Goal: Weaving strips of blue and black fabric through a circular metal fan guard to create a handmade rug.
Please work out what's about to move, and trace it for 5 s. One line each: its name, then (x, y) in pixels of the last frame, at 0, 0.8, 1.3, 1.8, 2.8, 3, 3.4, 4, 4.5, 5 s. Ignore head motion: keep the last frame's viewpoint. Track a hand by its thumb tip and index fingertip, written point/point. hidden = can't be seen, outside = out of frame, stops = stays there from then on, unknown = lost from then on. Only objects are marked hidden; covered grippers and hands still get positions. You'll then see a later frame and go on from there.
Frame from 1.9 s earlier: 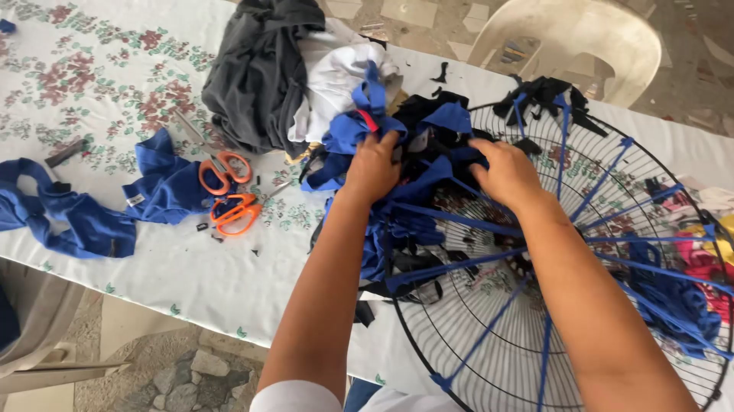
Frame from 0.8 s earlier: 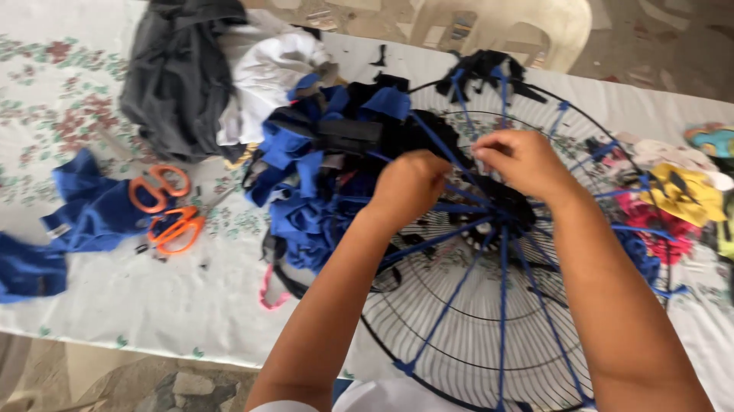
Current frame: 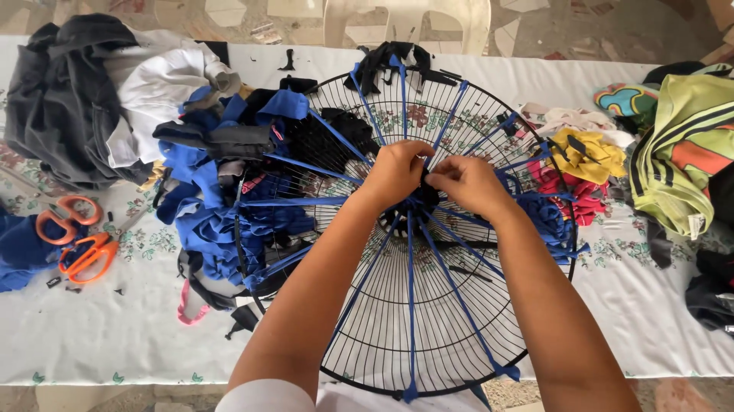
round wire fan guard with blue fabric spokes: (413, 197) (421, 199) (420, 197) (424, 200) (426, 201) (425, 202) (429, 187) (423, 194) stops
long black fabric strip: (424, 189) (456, 132) (459, 168) (487, 190) (469, 162) (460, 123) (421, 106) (380, 123) (381, 120) (391, 123)
left hand: (420, 161)/(431, 152) (423, 170)/(432, 156) (440, 156)/(445, 135) (486, 189)/(487, 175) (473, 138)/(472, 134) (456, 86)/(458, 81) (404, 107)/(402, 85) (428, 159)/(437, 151) (416, 152)/(419, 153) (423, 184)/(421, 164)
right hand: (432, 178)/(434, 177) (501, 93)/(491, 101) (483, 181)/(477, 185) (485, 201)/(480, 191) (469, 189)/(480, 187) (444, 173)/(454, 176) (433, 109)/(421, 111) (455, 194)/(450, 194) (445, 186)/(441, 193) (441, 196)/(437, 194)

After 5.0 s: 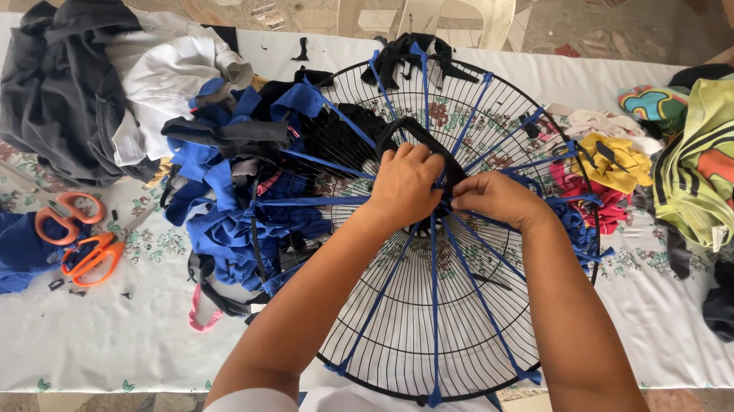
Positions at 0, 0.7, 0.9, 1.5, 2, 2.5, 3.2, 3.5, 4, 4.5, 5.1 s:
long black fabric strip: (413, 128) (423, 142) (429, 141) (498, 130) (477, 166) (480, 158) (397, 154) (429, 177) (395, 132) (438, 186) (437, 189)
left hand: (439, 192)/(439, 170) (427, 202)/(430, 165) (429, 197)/(424, 162) (440, 141)/(445, 127) (475, 143)/(470, 124) (488, 153)/(475, 139) (364, 75)/(356, 81) (431, 171)/(424, 147) (359, 90)/(363, 91) (426, 170)/(427, 164) (449, 173)/(446, 164)
right hand: (456, 204)/(451, 200) (435, 202)/(444, 188) (457, 178)/(468, 173) (586, 104)/(566, 123) (484, 172)/(494, 166) (496, 150)/(493, 129) (475, 162)/(474, 172) (443, 181)/(464, 187) (482, 161)/(473, 166) (459, 188)/(460, 189) (471, 185)/(471, 172)

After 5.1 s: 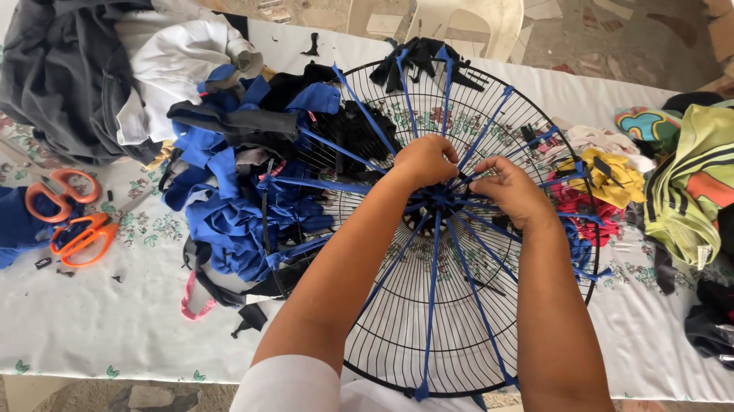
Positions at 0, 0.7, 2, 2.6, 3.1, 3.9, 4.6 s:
long black fabric strip: (442, 187) (439, 191) (430, 169) (419, 178) (448, 194) (433, 190) (418, 178)
left hand: (455, 171)/(452, 163) (450, 158)/(455, 150) (426, 140)/(425, 152) (418, 160)/(411, 159) (452, 201)/(453, 187) (428, 181)/(428, 176) (407, 178)/(399, 167)
right hand: (475, 185)/(475, 172) (466, 189)/(483, 175) (455, 192)/(449, 194) (466, 209)/(468, 196) (462, 196)/(460, 187) (459, 203)/(455, 188) (453, 188)/(445, 177)

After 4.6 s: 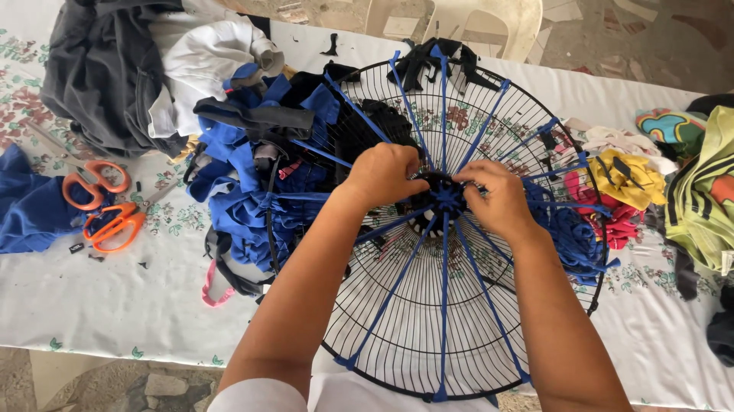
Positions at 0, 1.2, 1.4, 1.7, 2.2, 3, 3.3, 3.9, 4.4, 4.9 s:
long black fabric strip: (431, 180) (468, 119) (482, 133) (475, 139) (486, 121) (424, 143) (421, 147) (415, 175) (418, 179) (414, 143)
left hand: (420, 179)/(412, 168) (468, 132)/(467, 108) (485, 148)/(494, 127) (425, 163)/(423, 155) (451, 110)/(440, 109) (424, 134)/(422, 134) (406, 123)/(400, 122) (404, 160)/(406, 147) (409, 170)/(421, 152) (426, 157)/(409, 115)
right hand: (467, 190)/(459, 179) (458, 147)/(452, 133) (478, 139)/(476, 121) (498, 134)/(497, 128) (479, 125)/(475, 120) (474, 140)/(462, 134) (465, 167)/(462, 169) (463, 181)/(457, 181) (460, 183)/(457, 186) (416, 176)/(412, 140)

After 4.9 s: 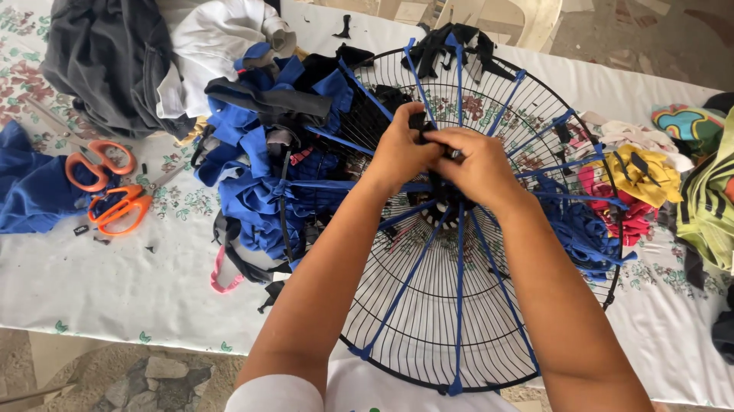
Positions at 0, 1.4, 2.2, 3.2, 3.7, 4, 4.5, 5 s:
long black fabric strip: (427, 135) (432, 169) (405, 227) (398, 225) (403, 216) (445, 184) (426, 174) (421, 177)
left hand: (438, 149)/(421, 106) (440, 167)/(424, 152) (438, 179)/(417, 169) (435, 195)/(431, 193) (425, 179)/(425, 174) (420, 176)/(422, 173) (416, 166)/(417, 162) (415, 168)/(413, 165)
right hand: (429, 170)/(426, 132) (462, 159)/(461, 153) (455, 164)/(462, 154) (456, 161)/(469, 156) (427, 222)/(424, 209) (495, 168)/(496, 162) (423, 192)/(423, 193) (413, 206)/(423, 197)

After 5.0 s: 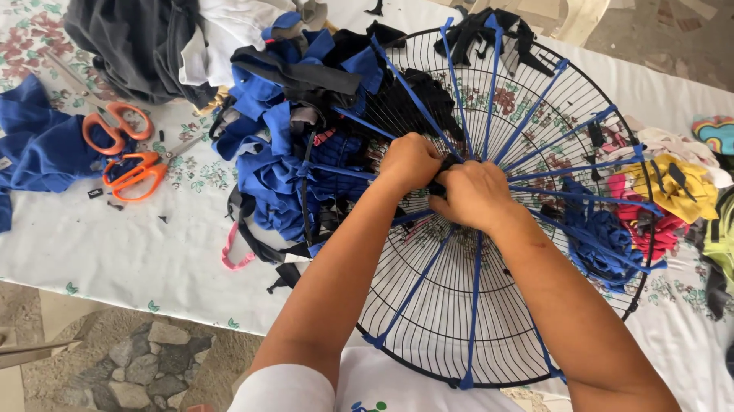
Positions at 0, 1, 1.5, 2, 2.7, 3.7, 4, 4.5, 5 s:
long black fabric strip: (445, 172) (446, 176) (430, 179) (429, 180) (422, 184) (462, 177) (502, 204) (470, 196) (533, 210)
left hand: (438, 162)/(437, 157) (437, 178)/(440, 174) (434, 161)/(438, 165) (437, 166)/(435, 167) (433, 170)/(434, 165) (450, 174)/(449, 176) (463, 166)/(460, 166) (472, 178)/(463, 178) (468, 178)/(461, 178)
right hand: (434, 201)/(445, 192) (453, 183)/(454, 160) (446, 172)/(447, 165) (427, 206)/(442, 206) (435, 199)/(426, 199) (475, 205)/(476, 183) (544, 222)/(540, 210) (481, 207)/(487, 198) (563, 181)/(567, 197)

